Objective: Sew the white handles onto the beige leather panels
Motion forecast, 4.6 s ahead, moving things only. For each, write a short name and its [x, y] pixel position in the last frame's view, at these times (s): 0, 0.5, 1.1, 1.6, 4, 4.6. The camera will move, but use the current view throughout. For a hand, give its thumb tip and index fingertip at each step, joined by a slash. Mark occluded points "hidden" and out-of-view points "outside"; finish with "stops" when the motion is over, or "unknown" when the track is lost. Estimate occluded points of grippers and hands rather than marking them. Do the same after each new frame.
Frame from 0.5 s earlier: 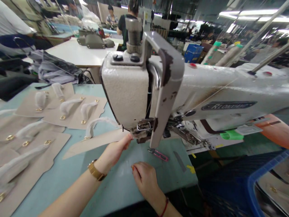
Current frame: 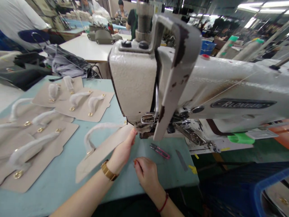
beige leather panel with white handle: [104, 151] [108, 156] [112, 162] [115, 168] [126, 166] [107, 170]
right hand: [137, 163]/[134, 166] [146, 153]/[141, 152] [134, 135]/[132, 146] [135, 137]/[135, 148] unknown

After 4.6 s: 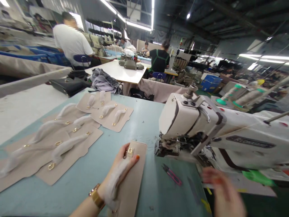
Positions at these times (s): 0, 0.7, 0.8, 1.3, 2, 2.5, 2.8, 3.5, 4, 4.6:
beige leather panel with white handle: [129, 180] [85, 161] [94, 165] [121, 190] [135, 148] [146, 136] [146, 138] [146, 136] [144, 135] [140, 138]
left hand: [138, 154]/[133, 144] [89, 157]/[90, 155] [94, 162]/[95, 161] [97, 205]/[100, 197] [135, 154]/[131, 150] [147, 138]/[145, 135] [146, 137]/[146, 136] [147, 145]/[139, 155] [146, 145]/[138, 150] [147, 152]/[140, 166]
right hand: [208, 185]/[200, 178] [137, 157]/[137, 155] [139, 161]/[138, 158] [143, 183]/[144, 189] [152, 167]/[147, 177] [160, 150]/[151, 159] [160, 151]/[150, 159] [158, 150]/[149, 157] [156, 146]/[146, 157] [155, 148]/[150, 161]

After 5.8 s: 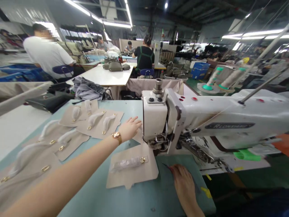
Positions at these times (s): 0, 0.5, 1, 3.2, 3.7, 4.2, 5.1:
beige leather panel with white handle: [132, 167] [132, 167] [132, 167] [121, 157] [122, 156] [121, 157] [120, 154]
long narrow beige panel with white handle: [137, 134] [113, 143] [74, 159] hidden hidden hidden hidden
pink thread snips: [171, 169] [149, 161] [166, 172] [174, 169] stops
right hand: [174, 171]/[171, 169] [151, 166]/[151, 162] [166, 173]/[164, 176] [150, 162]/[145, 171] [150, 161]/[144, 171] [150, 161]/[145, 174] [151, 157]/[146, 173]

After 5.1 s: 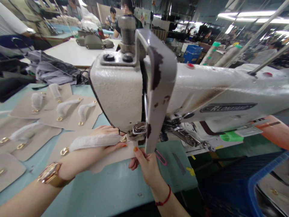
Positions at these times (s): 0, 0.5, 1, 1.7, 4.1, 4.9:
beige leather panel with white handle: [96, 148] [97, 142] [109, 141] [107, 147] [107, 179] [126, 182]
right hand: [136, 147]/[131, 164] [135, 142]/[130, 156] [134, 139]/[131, 155] [137, 154]/[133, 163] [129, 145]/[132, 158] [136, 163]/[136, 171]

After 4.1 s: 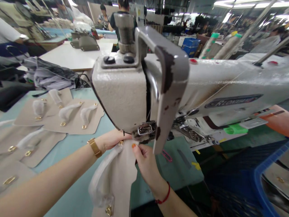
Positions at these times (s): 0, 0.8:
beige leather panel with white handle: [115, 181] [134, 182]
left hand: [135, 136]/[131, 131] [123, 164]/[119, 147]
right hand: [134, 146]/[138, 158] [142, 163]/[143, 170]

